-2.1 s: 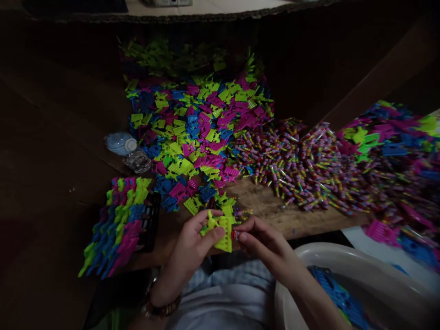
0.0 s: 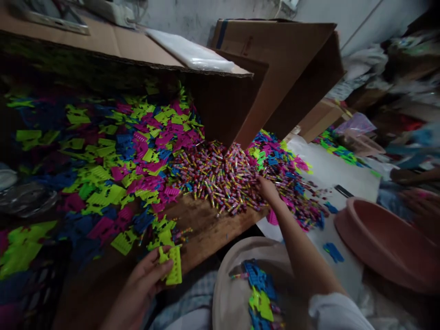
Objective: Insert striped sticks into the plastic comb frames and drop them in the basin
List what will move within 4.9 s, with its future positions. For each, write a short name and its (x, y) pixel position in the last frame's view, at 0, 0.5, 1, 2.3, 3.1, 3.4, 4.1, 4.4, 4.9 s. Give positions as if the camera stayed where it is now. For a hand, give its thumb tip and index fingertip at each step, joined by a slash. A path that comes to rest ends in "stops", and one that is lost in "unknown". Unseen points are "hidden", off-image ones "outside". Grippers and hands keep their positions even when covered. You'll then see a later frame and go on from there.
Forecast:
lime green comb frame: (172, 264) (163, 260) (158, 274) (151, 227) (151, 227) (151, 227) hidden hidden hidden
striped stick: hidden (200, 244) (184, 269) (185, 231) hidden hidden hidden hidden hidden
blue comb frame: hidden hidden hidden (124, 226) (140, 251) (142, 253) (158, 232) (171, 245) (184, 244)
striped stick: hidden hidden hidden hidden (164, 245) (164, 249) (182, 244) (189, 242) (197, 240)
bunch of combs fitted with sticks: (163, 231) (163, 231) (163, 231) (163, 231) (163, 231) (163, 231) (155, 239) (160, 240) (166, 242)
left hand: (176, 256)/(172, 246) (168, 252)/(165, 244) (165, 266)/(167, 256) (135, 226)/(130, 214) (148, 242)/(148, 232) (148, 245)/(151, 234) (165, 255)/(150, 223) (176, 273)/(161, 237) (179, 261)/(176, 231)
right hand: (252, 182)/(254, 178) (199, 248)/(191, 244) (179, 267)/(180, 270) (181, 195)/(183, 195) (168, 243)/(166, 240) (166, 247)/(165, 245) (169, 258)/(168, 222) (187, 242)/(176, 231) (196, 246)/(189, 240)

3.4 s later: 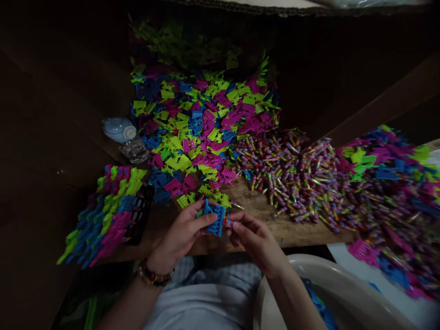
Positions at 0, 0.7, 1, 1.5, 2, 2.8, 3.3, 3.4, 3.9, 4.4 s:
blue comb frame: (214, 218) (216, 206) (226, 222) (241, 227) (313, 305) (313, 305) hidden hidden hidden hidden
striped stick: (229, 224) (242, 227) (247, 228) (254, 229) hidden hidden hidden hidden hidden hidden
bunch of combs fitted with sticks: (219, 201) (217, 212) (223, 215) (234, 220) (308, 302) stops
lime green comb frame: (186, 200) (186, 200) (186, 200) (186, 200) (186, 200) (190, 203) (193, 205) stops
left hand: (219, 214)/(217, 205) (219, 228)/(210, 195) (225, 248)/(217, 211) (229, 239)/(233, 212) (273, 254)/(275, 236) (204, 213)/(202, 200) (184, 212)/(196, 201) (184, 211)/(196, 201) stops
right hand: (233, 222)/(228, 220) (221, 232)/(224, 201) (238, 226)/(230, 211) (253, 234)/(246, 225) unknown

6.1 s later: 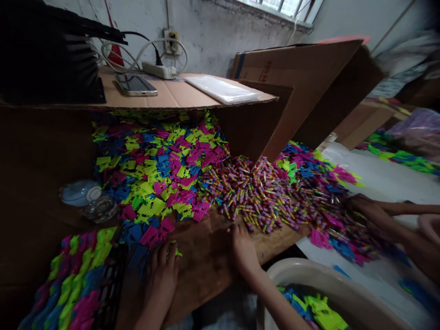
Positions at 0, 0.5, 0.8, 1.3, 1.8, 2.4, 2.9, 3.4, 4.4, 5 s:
lime green comb frame: (177, 250) (177, 250) (177, 250) (177, 250) (177, 251) (171, 254) (175, 257) (182, 255) (191, 269) (190, 265)
bunch of striped sticks: hidden (240, 231) (238, 221) (231, 213) (225, 216) (214, 226) (210, 239) (215, 242) (218, 258) (217, 260)
striped stick: hidden hidden hidden hidden hidden hidden (195, 242) (196, 253) (206, 279) (200, 269)
left hand: (173, 256)/(176, 243) (172, 257)/(176, 244) (173, 257)/(177, 244) (173, 258)/(176, 244) (172, 259)/(177, 244) (171, 257)/(172, 240) (176, 252)/(178, 244) (187, 249)/(185, 242) (196, 266)/(194, 258) (177, 265)/(172, 252)
right hand: (235, 233)/(229, 231) (235, 227)/(228, 222) (235, 213)/(231, 210) (228, 213)/(224, 206) (223, 213)/(220, 209) (216, 227)/(211, 223) (209, 245)/(205, 240) (205, 250)/(204, 246) (212, 273)/(207, 271) (207, 268)/(211, 269)

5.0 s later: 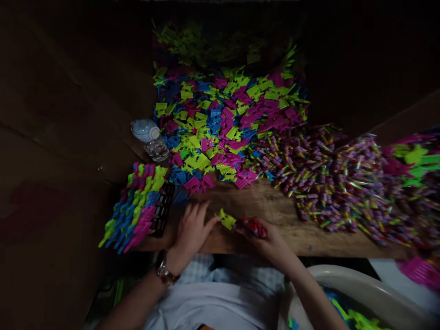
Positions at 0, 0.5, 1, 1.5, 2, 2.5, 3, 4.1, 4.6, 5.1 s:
lime green comb frame: (226, 220) (236, 211) stops
blue comb frame: (181, 195) (203, 208) (218, 217) (222, 228) (221, 230) (221, 231) (224, 225) (232, 212) stops
pink comb frame: (193, 185) (193, 185) (193, 185) (193, 185) (193, 185) (193, 185) (201, 191) (224, 222) (231, 228) (230, 227)
bunch of striped sticks: (254, 227) (249, 228) (257, 236) (258, 251) (258, 254) (252, 267) (258, 231) (273, 232) (284, 243) (285, 248)
striped stick: (239, 228) (245, 224) (251, 219) stops
striped stick: hidden (234, 224) (237, 224) (241, 233) (240, 235) (241, 237) (241, 228) hidden (248, 223) (248, 223)
striped stick: hidden hidden hidden hidden hidden hidden hidden (241, 229) (246, 236) (247, 237)
left hand: (213, 215)/(210, 203) (196, 199)/(200, 200) (224, 219)/(218, 207) (229, 232)/(226, 226) (229, 236)/(226, 230) (230, 236)/(236, 225) (208, 204)/(207, 194) (229, 222)/(223, 210) (233, 227)/(232, 217) (238, 229)/(230, 221)
right hand: (242, 229)/(245, 232) (234, 231)/(235, 225) (244, 230)/(241, 225) (260, 251)/(245, 234) (254, 252)/(243, 240) (260, 268)/(244, 238) (250, 232)/(247, 233) (251, 229)/(248, 223) (257, 237)/(258, 234) (257, 240)/(261, 239)

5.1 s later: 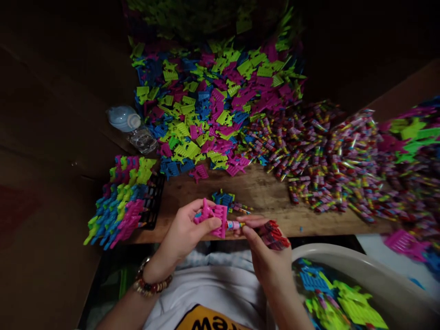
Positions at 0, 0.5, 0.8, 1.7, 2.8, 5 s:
pink comb frame: (214, 218) (215, 222) (212, 229) (210, 225) (202, 244) (195, 243)
bunch of striped sticks: (273, 235) (275, 239) (253, 234) (259, 241) (250, 241) (259, 257)
striped stick: (235, 225) (238, 228) (230, 240) (230, 233) (223, 246) (227, 245)
left hand: (225, 219)/(219, 210) (226, 222)/(221, 213) (223, 231)/(220, 220) (221, 228)/(220, 219) (225, 233)/(216, 227) (224, 226)/(225, 229)
right hand: (246, 228)/(250, 227) (247, 229)/(251, 229) (230, 241)/(230, 240) (234, 238)/(231, 234) (224, 247)/(224, 246) (232, 256)/(230, 244)

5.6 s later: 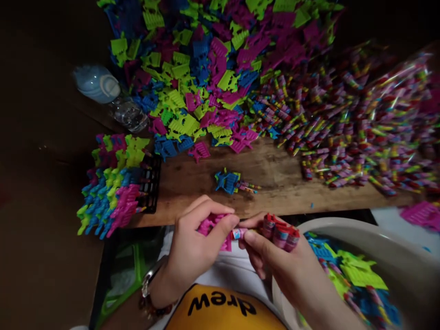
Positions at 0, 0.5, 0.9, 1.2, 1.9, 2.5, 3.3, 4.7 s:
pink comb frame: (217, 230) (222, 223) (231, 245) (227, 246) (218, 226) (216, 214) (210, 231) (208, 197)
bunch of striped sticks: (280, 233) (279, 238) (295, 243) (298, 269) (264, 239) (259, 212) (262, 233) (241, 201)
striped stick: (239, 234) (243, 225) (251, 242) (253, 250) (237, 230) (231, 215) (227, 231) (223, 200)
left hand: (234, 218)/(233, 219) (235, 209)/(236, 210) (246, 218)/(244, 219) (244, 230)/(244, 228) (234, 215)/(233, 217) (229, 199)/(227, 199) (227, 216)/(224, 214) (185, 189)/(178, 170)
right hand: (241, 232)/(237, 233) (249, 226)/(246, 225) (261, 239)/(252, 235) (254, 254)/(252, 246) (238, 231)/(240, 230) (235, 211)/(231, 211) (235, 231)/(230, 226) (225, 201)/(225, 199)

